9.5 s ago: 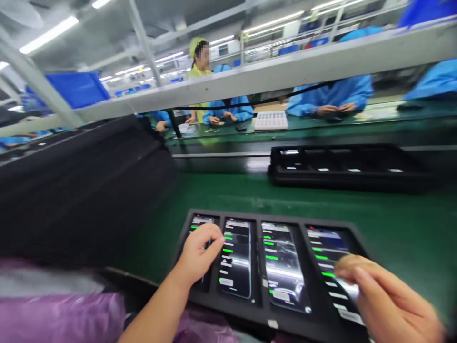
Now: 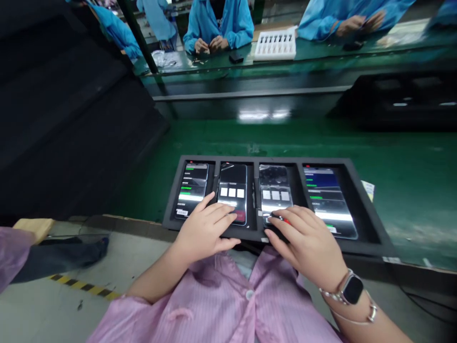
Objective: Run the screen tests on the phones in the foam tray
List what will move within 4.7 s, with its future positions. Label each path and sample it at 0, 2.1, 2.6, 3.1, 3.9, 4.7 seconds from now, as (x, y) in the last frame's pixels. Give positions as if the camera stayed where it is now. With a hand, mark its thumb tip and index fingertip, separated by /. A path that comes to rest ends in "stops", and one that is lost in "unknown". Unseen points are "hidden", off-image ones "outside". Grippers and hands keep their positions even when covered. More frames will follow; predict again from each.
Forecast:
right hand: (267, 229)/(269, 221) (273, 231)/(272, 223) (270, 230)/(272, 224) (272, 229)/(269, 223) (264, 223)/(275, 197) (305, 225)/(317, 202)

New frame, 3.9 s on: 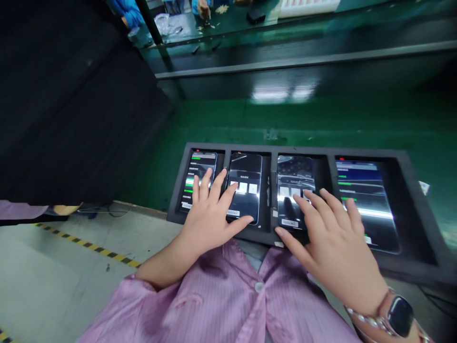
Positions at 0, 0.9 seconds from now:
left hand: (250, 217)/(237, 183) (239, 222)/(230, 188)
right hand: (282, 227)/(298, 197) (336, 235)/(354, 207)

